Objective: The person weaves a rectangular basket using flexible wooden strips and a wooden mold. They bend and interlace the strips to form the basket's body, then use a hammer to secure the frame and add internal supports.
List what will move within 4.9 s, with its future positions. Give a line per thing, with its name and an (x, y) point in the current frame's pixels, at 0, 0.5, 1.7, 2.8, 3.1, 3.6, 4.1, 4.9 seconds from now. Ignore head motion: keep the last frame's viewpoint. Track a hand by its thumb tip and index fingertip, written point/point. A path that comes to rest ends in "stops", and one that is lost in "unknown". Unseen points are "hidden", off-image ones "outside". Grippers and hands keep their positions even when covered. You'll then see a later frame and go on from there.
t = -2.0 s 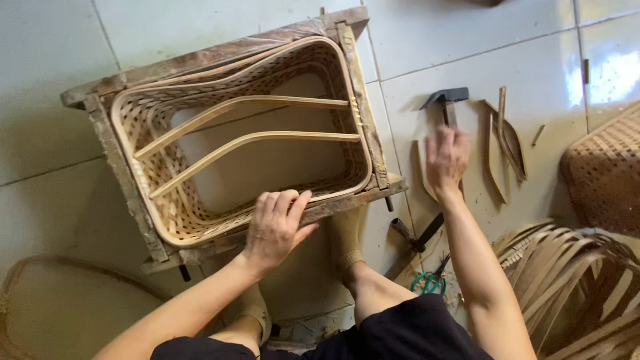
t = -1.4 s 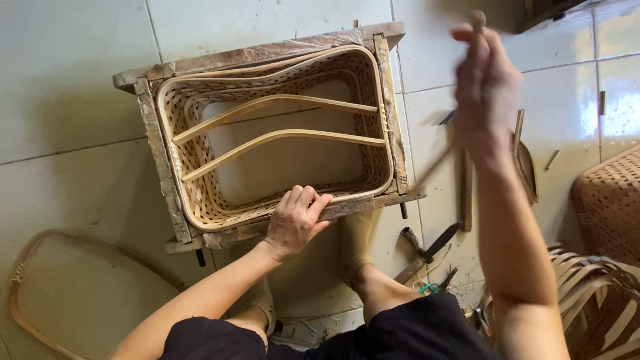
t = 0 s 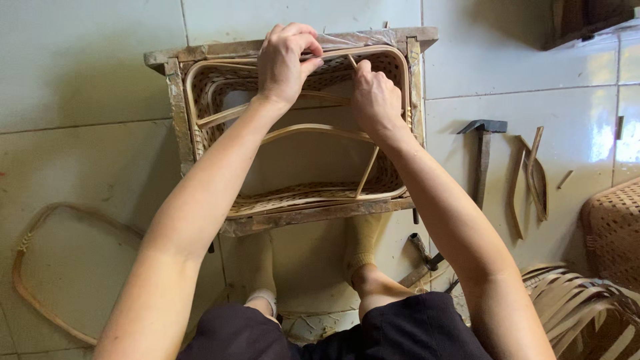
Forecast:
short bent bamboo strip: (378, 145) (392, 123) stops
short bent bamboo strip: (513, 192) (513, 192) (536, 172) (356, 138) (359, 134) (356, 134) (346, 150) (362, 130)
short bent bamboo strip: (532, 170) (532, 170) (532, 170) (532, 170) (532, 170) (532, 170) (532, 170) (512, 141)
left hand: (321, 62)/(318, 57) (303, 83)/(302, 75) (311, 67)/(306, 60) (334, 163)/(318, 142) (311, 63)/(313, 53) (311, 57)/(303, 54) (302, 60)/(302, 59) (283, 61)/(283, 58)
right hand: (365, 80)/(367, 78) (465, 100)/(460, 84) (484, 160)/(485, 156) (346, 65)/(343, 69) (344, 69)/(347, 73) (334, 74)/(336, 79) (332, 80)/(332, 63) (503, 138)/(513, 134)

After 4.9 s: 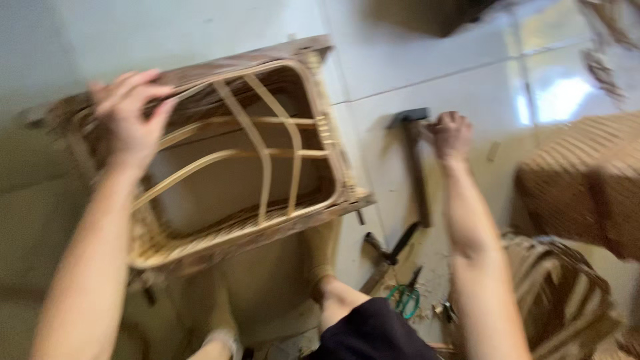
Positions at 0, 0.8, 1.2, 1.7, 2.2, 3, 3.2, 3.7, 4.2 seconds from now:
short bent bamboo strip: (436, 130) (443, 162) (252, 113) (193, 175) (227, 159) (233, 161) stops
short bent bamboo strip: (444, 164) (444, 164) (444, 164) (444, 164) (444, 164) (444, 164) (444, 164) (431, 119) (189, 179)
left hand: (171, 97)/(169, 94) (183, 96)/(176, 89) (191, 92)/(184, 88) (185, 95)/(179, 85) (179, 87)/(169, 83) (172, 101)/(167, 96) (155, 108)/(149, 103) (165, 106)/(157, 102) (159, 99)/(150, 94)
right hand: (429, 127)/(437, 122) (427, 121)/(444, 109) (292, 37)/(283, 34) (197, 84)/(201, 92) (208, 95)/(219, 102) (312, 98)/(301, 91) (438, 112)/(443, 91) (442, 33)/(442, 26) (171, 88)/(174, 95)

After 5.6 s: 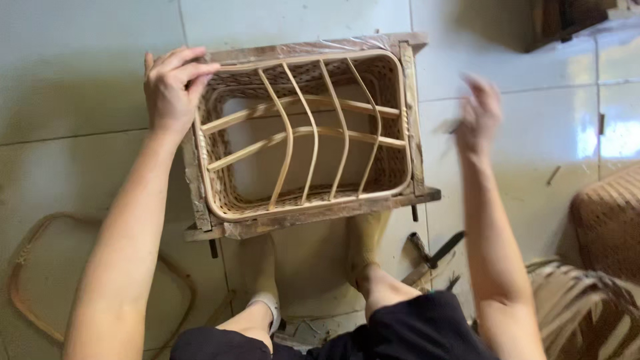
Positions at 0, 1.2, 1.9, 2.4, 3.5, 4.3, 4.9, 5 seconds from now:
hammer with wooden handle: (455, 128) (196, 75) (334, 63) (436, 93) (357, 228) (282, 228) (224, 227) (218, 242)
left hand: (214, 75)/(215, 74) (198, 93)/(172, 70) (248, 56)/(251, 60) (244, 57)/(247, 57) (210, 193)/(197, 172) (213, 195)/(197, 174) (155, 190)/(193, 173) (149, 189)/(192, 173)
right hand: (459, 100)/(457, 89) (260, 97)/(238, 60) (370, 100)/(367, 58) (443, 134)/(455, 103) (377, 245)/(371, 216) (321, 244)/(303, 217) (277, 231)/(250, 204) (274, 233)/(243, 210)

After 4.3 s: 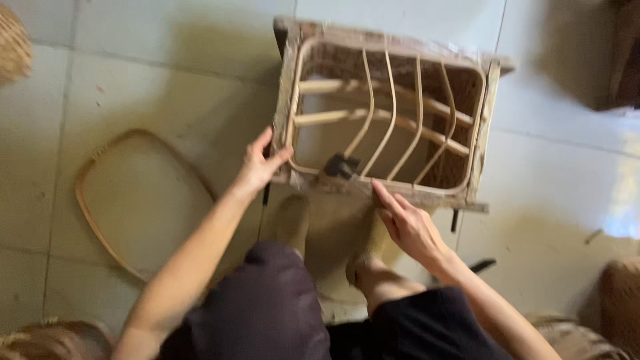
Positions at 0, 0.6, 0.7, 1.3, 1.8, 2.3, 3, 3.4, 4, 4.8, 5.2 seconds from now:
wooden mold with woven basket: (385, 115) (385, 115) (385, 115) (385, 115) (385, 115) (385, 115) (422, 87) (406, 113) (395, 118) (402, 109) (402, 109)
hammer with wooden handle: (362, 182) (313, 168) (305, 179) (314, 79) (561, 176) (513, 202) (492, 242) (492, 242) (511, 191) (524, 60) (392, 21)
left hand: (291, 150)/(280, 130) (250, 128)/(273, 130) (247, 125)/(273, 129) (288, 142)/(268, 125) (308, 175)/(310, 146) (276, 108)/(271, 84) (279, 103)/(277, 95) (291, 118)/(282, 100) (292, 84)/(286, 75) (317, 73)/(296, 59) (318, 72)/(301, 60)
right hand: (379, 216)/(375, 184) (342, 193)/(331, 161) (340, 193)/(325, 163) (339, 113)/(332, 76) (536, 191)/(558, 182) (495, 189)/(503, 182) (523, 164)/(524, 162) (503, 167)/(510, 157) (496, 185)/(526, 183) (581, 89)/(559, 117) (387, 62)/(384, 85)

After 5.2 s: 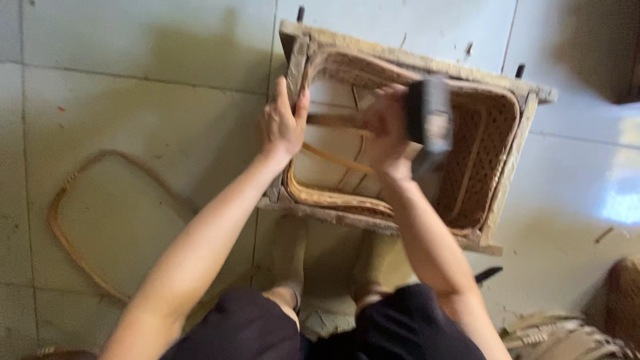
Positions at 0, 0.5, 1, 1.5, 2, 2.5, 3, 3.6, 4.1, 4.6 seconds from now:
wooden mold with woven basket: (400, 140) (400, 140) (400, 140) (400, 140) (390, 138) (418, 99) (390, 131) (393, 142) stops
hammer with wooden handle: (390, 120) (354, 162) (568, 208) (523, 217) (515, 218) stops
short bent bamboo strip: (427, 153) (427, 153) (427, 153) (427, 153) (427, 153) (427, 153) (427, 153) (427, 153) (468, 171) (432, 171)
short bent bamboo strip: (405, 149) (405, 149) (405, 149) (405, 149) (405, 149) (405, 149) (405, 149) (405, 149) (405, 149) (427, 170)
left hand: (304, 92)/(285, 77) (310, 97)/(289, 78) (288, 91)/(275, 83) (260, 127)/(272, 107) (267, 130)/(273, 103) (265, 119)/(261, 103) (263, 128)/(260, 115) (326, 63)/(331, 39) (369, 80)/(374, 73) (366, 80)/(367, 76)
right hand: (383, 95)/(380, 120) (341, 129)/(335, 144) (591, 218)/(566, 215) (514, 205)/(526, 205) (476, 170)/(474, 162) (524, 182)/(522, 173) (490, 181)/(489, 166) (504, 115)/(502, 110) (455, 89)/(455, 99) (424, 104)/(432, 111)

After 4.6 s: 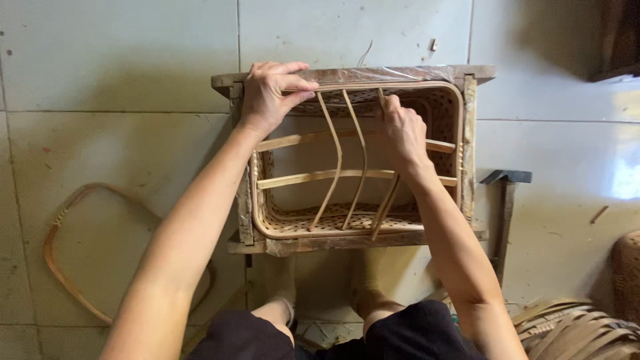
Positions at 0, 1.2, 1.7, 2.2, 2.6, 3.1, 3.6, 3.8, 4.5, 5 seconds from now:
short bent bamboo strip: (398, 175) (405, 159) (481, 198) (480, 178) stops
short bent bamboo strip: (392, 175) (401, 159) (481, 197) (480, 178) stops
short bent bamboo strip: (364, 158) (397, 159) (481, 197) (480, 178) stops
short bent bamboo strip: (339, 158) (393, 158) (481, 197) (480, 178) stops
long arched bamboo strip: (356, 173) (356, 173) (356, 173) (356, 173) (356, 173) (356, 173) (356, 173) (356, 173) (354, 145) (354, 113)
long arched bamboo strip: (354, 135) (354, 135) (354, 135) (354, 135) (354, 135) (354, 135) (354, 135) (354, 135) (354, 135) (355, 122)
left hand: (314, 94)/(313, 89) (314, 78)/(303, 79) (309, 222)/(314, 199) (304, 223)/(311, 192) (302, 223)/(312, 184) (305, 224)/(309, 193) (277, 176)/(271, 150) (251, 180)/(223, 146) (262, 198)/(227, 159) (265, 194)/(232, 153)
right hand: (380, 107)/(390, 112) (400, 102)/(398, 116) (487, 171)/(490, 168) (343, 220)/(339, 213) (342, 218)/(341, 212) (343, 219)/(342, 213) (328, 204)/(328, 195) (266, 184)/(275, 176) (252, 188)/(274, 178) (254, 142)/(271, 140)

